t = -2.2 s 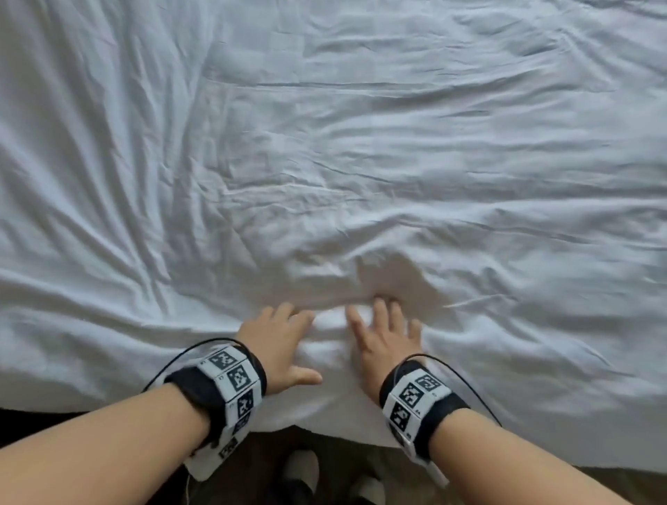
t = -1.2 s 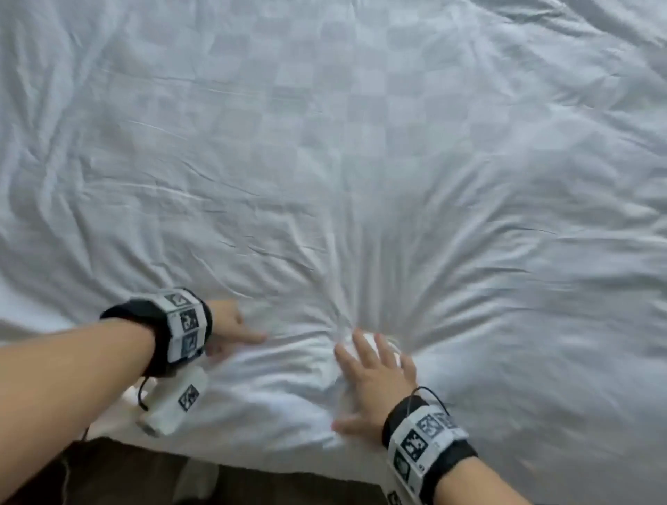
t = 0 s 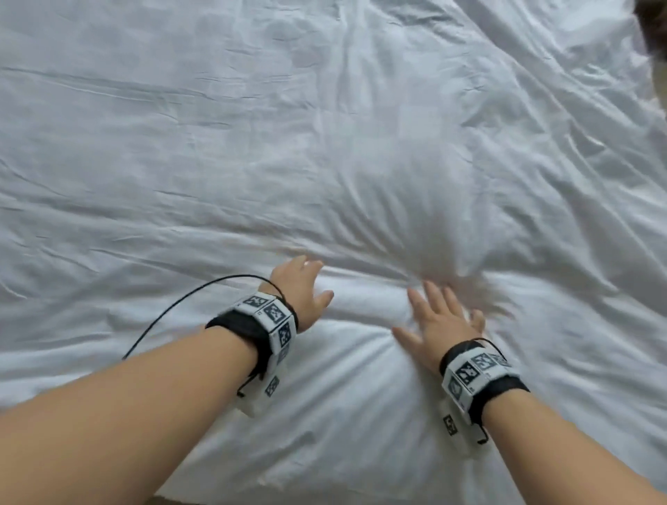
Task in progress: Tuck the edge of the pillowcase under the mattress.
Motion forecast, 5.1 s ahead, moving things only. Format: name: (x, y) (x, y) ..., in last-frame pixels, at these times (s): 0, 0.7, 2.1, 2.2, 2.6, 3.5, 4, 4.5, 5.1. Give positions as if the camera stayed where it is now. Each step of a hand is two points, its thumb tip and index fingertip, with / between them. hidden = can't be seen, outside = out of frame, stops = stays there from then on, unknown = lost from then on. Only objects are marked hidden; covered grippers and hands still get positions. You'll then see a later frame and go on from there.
white checkered duvet: (318, 208) (415, 231) (569, 334) (563, 338) (583, 285) (512, 181) (507, 125) (507, 70) (511, 35)
left hand: (329, 288)/(318, 259) (488, 321)/(450, 284) outside outside outside (648, 190)/(617, 175) (591, 199)/(562, 197) (588, 161)/(574, 175) (558, 80)/(546, 99)
right hand: (391, 324)/(405, 284) (531, 274)/(527, 243) outside outside outside outside (571, 108)/(543, 99) (652, 0)/outside outside

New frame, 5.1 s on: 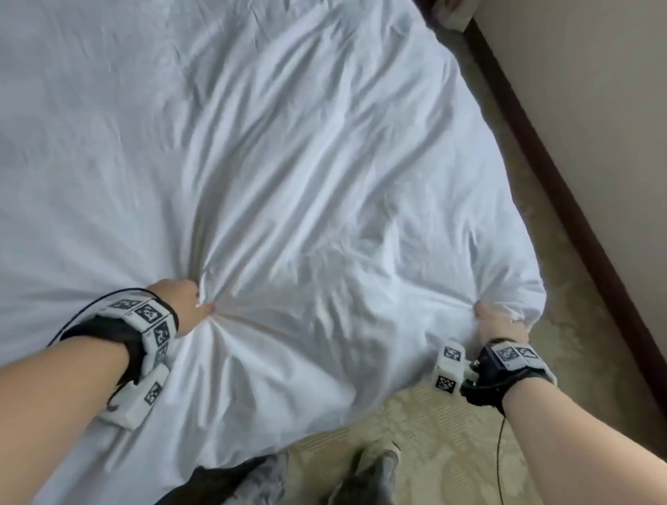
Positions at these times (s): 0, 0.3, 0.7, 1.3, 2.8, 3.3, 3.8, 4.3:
white checkered duvet: (245, 203) (283, 209) (295, 194) (238, 128) outside outside outside outside
left hand: (213, 305)/(187, 304) (259, 284)/(221, 258) (380, 317)/(342, 260) (390, 186)/(352, 167) (404, 100)/(380, 94) outside outside outside
right hand: (479, 302)/(496, 319) (543, 373)/(556, 369) (438, 233)/(437, 200) (434, 301)/(413, 274) outside outside outside outside

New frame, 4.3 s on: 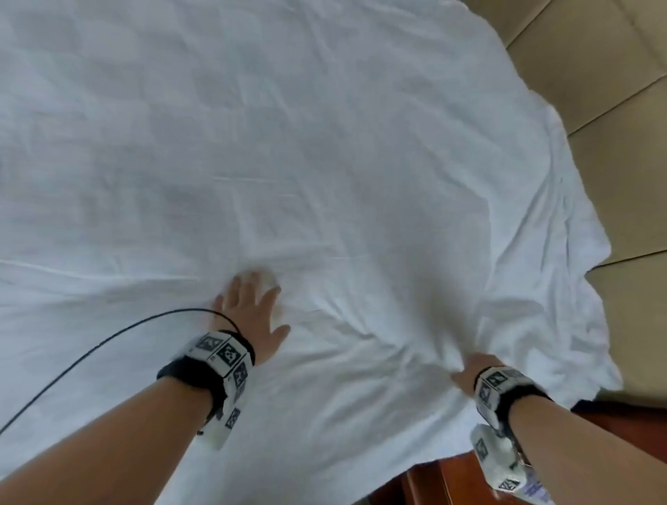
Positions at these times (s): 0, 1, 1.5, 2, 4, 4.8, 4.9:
white checkered duvet: (281, 208) (337, 198) (269, 135) (227, 130) (192, 96) (25, 113) (2, 104)
left hand: (287, 321)/(275, 281) (524, 344)/(510, 335) (385, 167)/(368, 136) (305, 189)/(316, 198) (175, 45)/(149, 13) unknown
right hand: (439, 370)/(457, 355) (502, 210)/(511, 182) (452, 100)/(459, 77) (412, 65)/(433, 72) (297, 68)/(321, 53) (100, 39)/(121, 21) (1, 72)/outside

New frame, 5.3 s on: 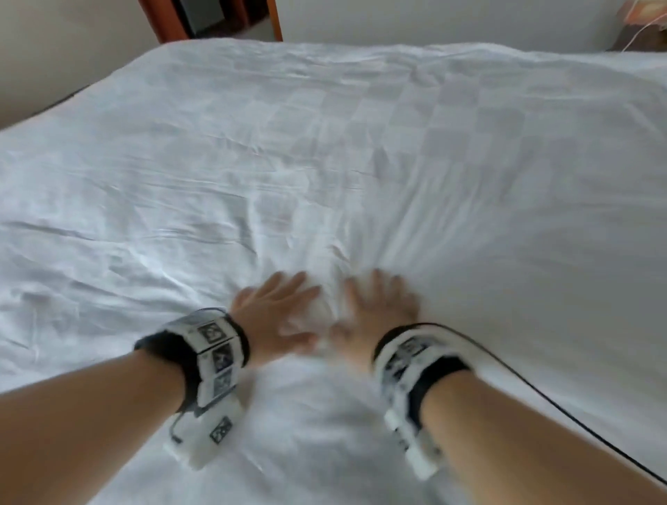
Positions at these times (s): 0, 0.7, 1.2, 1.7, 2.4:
white checkered duvet: (333, 234) (360, 279) (302, 295) (282, 262) (282, 262)
left hand: (320, 336)/(316, 282) outside/(269, 476) outside outside outside
right hand: (339, 322)/(352, 278) outside outside outside outside

